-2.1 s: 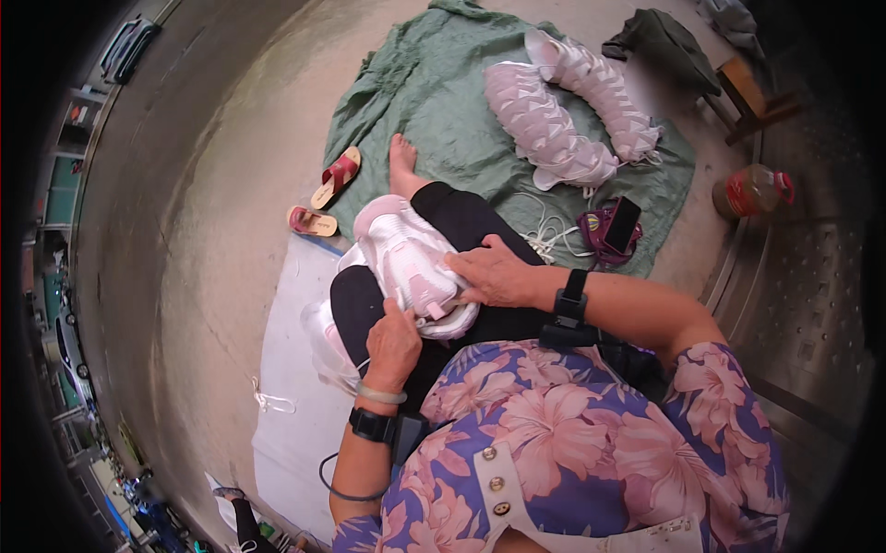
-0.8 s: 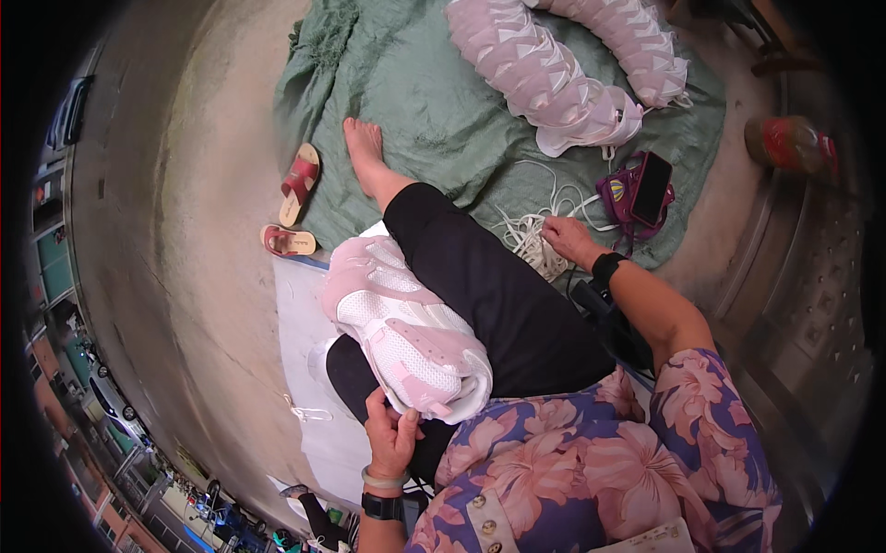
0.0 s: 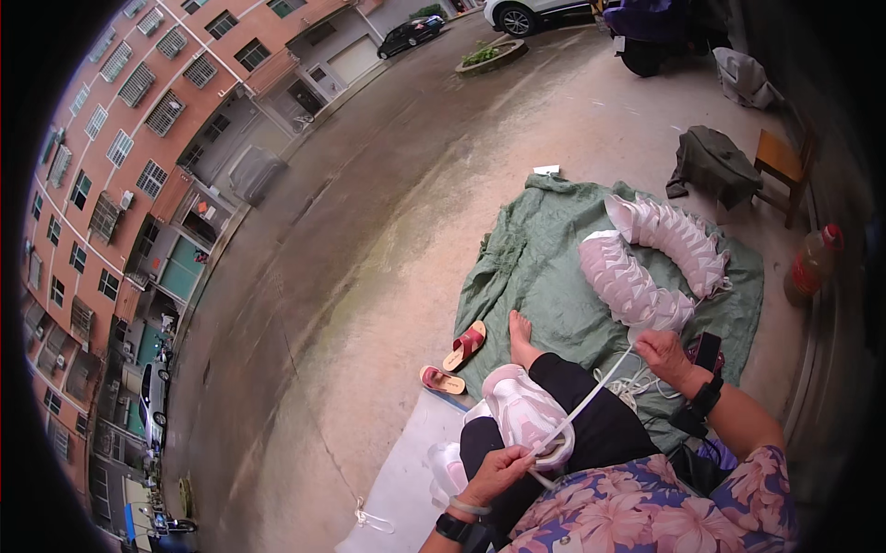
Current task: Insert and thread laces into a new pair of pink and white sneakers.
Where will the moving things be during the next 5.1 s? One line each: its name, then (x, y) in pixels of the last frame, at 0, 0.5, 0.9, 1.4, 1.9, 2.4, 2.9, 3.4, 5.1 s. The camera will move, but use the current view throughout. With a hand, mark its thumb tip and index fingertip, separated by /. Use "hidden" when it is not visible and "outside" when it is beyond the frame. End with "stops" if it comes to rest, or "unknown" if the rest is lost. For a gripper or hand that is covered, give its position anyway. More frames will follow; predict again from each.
white shoelace: (587, 398) (542, 435) (548, 434) (534, 418) (522, 399) (522, 399) (521, 401) (517, 405) (518, 409)
left hand: (531, 460)/(535, 466) (542, 444)/(544, 440) (542, 448)/(544, 443) (532, 423)/(526, 423) (519, 407)/(512, 407) (518, 406)/(510, 407) (517, 406)/(510, 406) (516, 414)/(505, 411) (518, 416)/(510, 409)
right hand: (636, 348)/(640, 348) (547, 436)/(541, 424) (552, 425)/(556, 422) (543, 414)/(538, 412) (535, 394)/(534, 392) (534, 394)/(535, 394) (532, 395)/(533, 395) (530, 400)/(530, 399) (526, 403)/(528, 399)

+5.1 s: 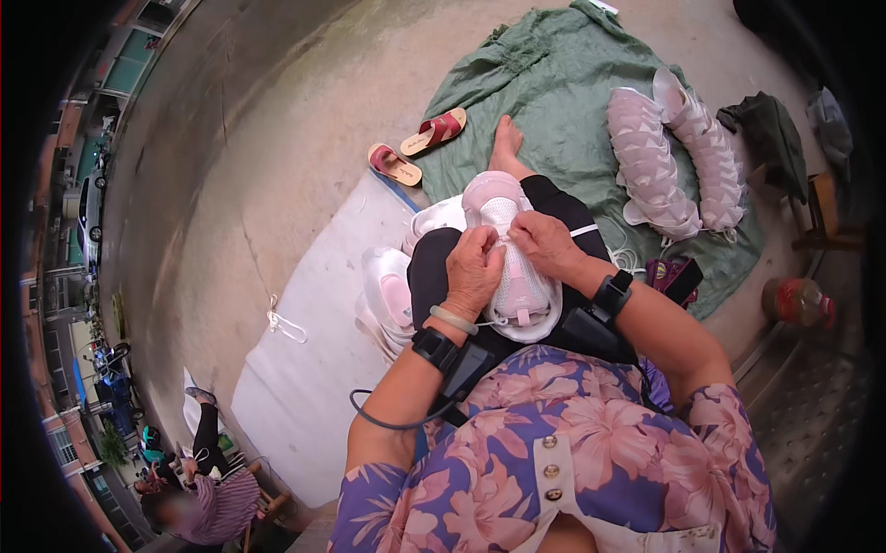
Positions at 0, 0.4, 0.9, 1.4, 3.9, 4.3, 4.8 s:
white shoelace: (503, 239) (506, 239) (506, 237) (471, 249) (504, 230) stops
left hand: (501, 248)/(493, 236) (503, 247)/(497, 238) (492, 230)/(487, 232) (361, 286)/(357, 283) (100, 261)/(105, 264) (431, 283)/(430, 296) (491, 233)/(493, 244)
right hand: (516, 235)/(519, 231) (516, 234)/(516, 233) (523, 238)/(520, 238) (556, 240)/(544, 223) unknown

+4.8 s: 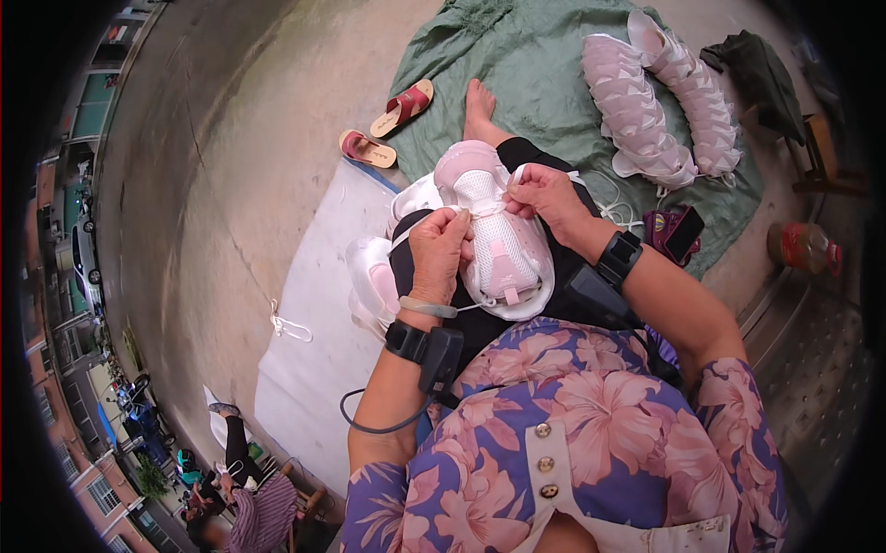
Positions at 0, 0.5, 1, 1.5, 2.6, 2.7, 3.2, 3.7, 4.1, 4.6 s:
white shoelace: (486, 210) (484, 213) (481, 215) (486, 213) (479, 217) (473, 219) (472, 225) (491, 214) (500, 209) (487, 215)
left hand: (466, 212)/(469, 224) (461, 228)/(463, 241) (457, 226)/(460, 237) (455, 217)/(458, 228) (484, 239)/(461, 209) (480, 240)/(463, 212) (466, 237)/(468, 228) (466, 233)/(466, 217) (472, 233)/(460, 216) (442, 201)/(424, 184)
right hand: (509, 189)/(509, 192) (511, 202)/(512, 205) (508, 206)/(513, 203) (512, 212)/(523, 208) (501, 221)/(500, 215) (490, 228)/(488, 223) (478, 236)/(485, 230) (521, 247)/(525, 247) (696, 291)/(705, 294) (550, 245)/(546, 222)

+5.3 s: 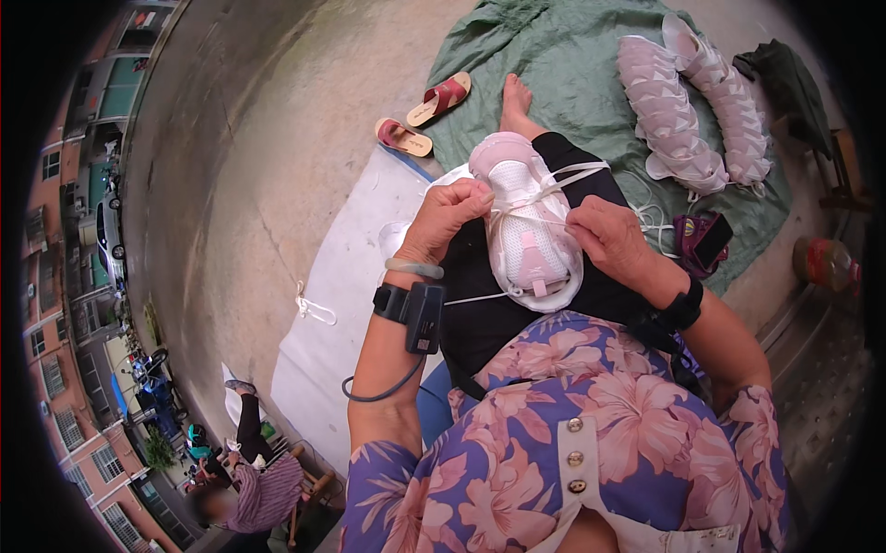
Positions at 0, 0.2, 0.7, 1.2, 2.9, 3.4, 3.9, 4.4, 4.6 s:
left hand: (490, 201)/(493, 202) (469, 181)/(486, 181) (500, 220)/(498, 204) (523, 209)/(519, 203) (324, 355)/(322, 360) (455, 245)/(451, 232) (499, 228)/(488, 221) (512, 244)/(502, 246) (470, 319)/(458, 324)
right hand: (575, 233)/(574, 228) (600, 245)/(597, 240) (683, 311)/(683, 297) (540, 244)/(538, 188) (570, 200)/(576, 172) (561, 189)/(555, 172) (557, 190)/(556, 185) (563, 155)/(546, 179) (551, 172)/(542, 189)

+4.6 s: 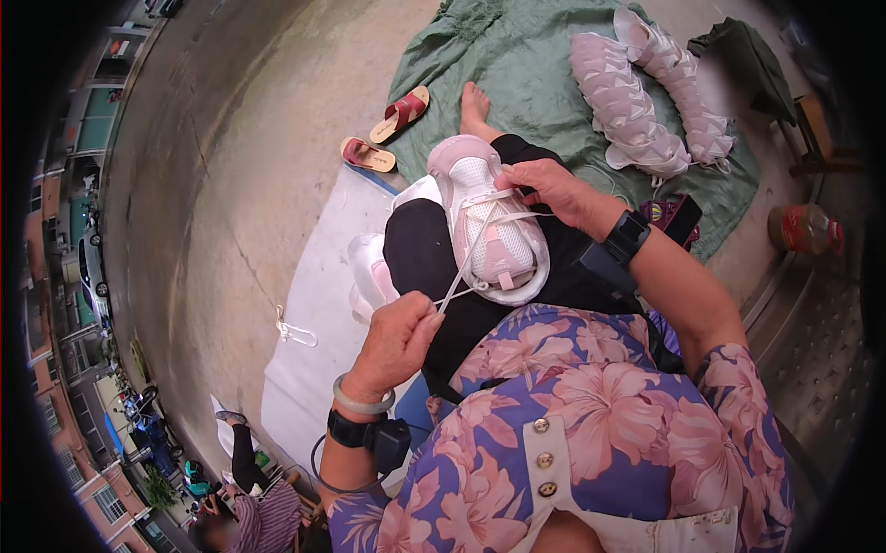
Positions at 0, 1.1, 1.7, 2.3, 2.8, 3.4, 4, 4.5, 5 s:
left hand: (434, 317)/(423, 324) (270, 382)/(271, 382) (347, 352)/(348, 369) (435, 228)/(424, 246) (328, 218)/(339, 227) (442, 235)/(450, 245) (446, 245)/(451, 244) (444, 216)/(445, 213) (452, 213)/(449, 216)
right hand: (503, 169)/(496, 187) (772, 195)/(772, 187) (697, 226)/(699, 242) (523, 183)/(520, 186) (536, 189)/(538, 195) (507, 191)/(509, 189) (513, 195)/(515, 196) (510, 204)/(517, 202) (519, 205)/(530, 208)

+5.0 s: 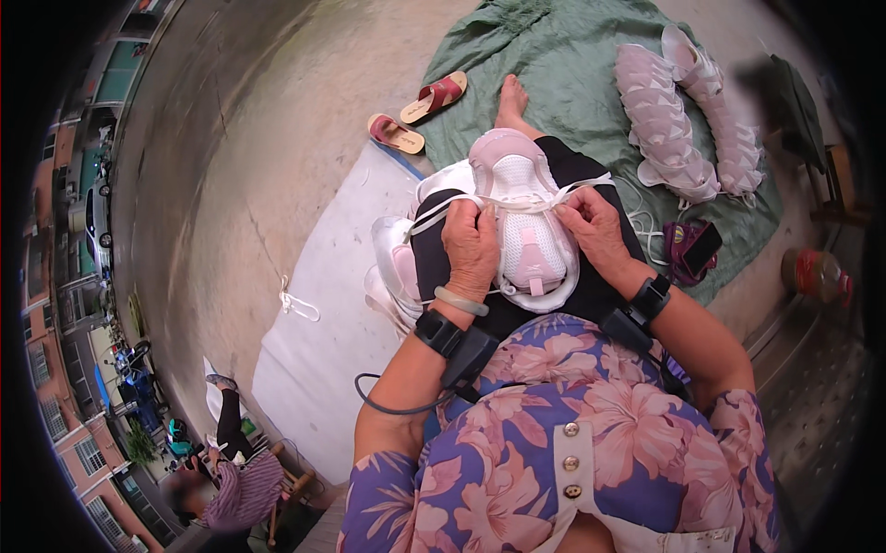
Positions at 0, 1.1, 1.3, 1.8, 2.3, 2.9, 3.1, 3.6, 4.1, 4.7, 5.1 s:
white shoelace: (522, 205) (499, 205) (498, 203) (520, 204) (551, 200) (556, 213) (552, 214) (514, 216) stops
left hand: (489, 207)/(484, 210) (506, 235)/(496, 209) (498, 228)/(495, 212) (496, 231)/(496, 211) (537, 221)/(536, 212) (546, 223)/(539, 220) (539, 223)/(537, 222) (330, 357)/(330, 361) (452, 253)/(447, 244) (426, 311)/(422, 318) (488, 230)/(485, 212)
right hand: (557, 210)/(567, 214) (520, 227)/(520, 219) (512, 229)/(518, 220) (613, 255)/(622, 257) (591, 258)/(597, 218) (557, 227)/(548, 208) (556, 231)/(554, 195) (549, 234)/(568, 186) (563, 210)/(556, 199) (547, 217)/(545, 205) (555, 219)/(553, 211)

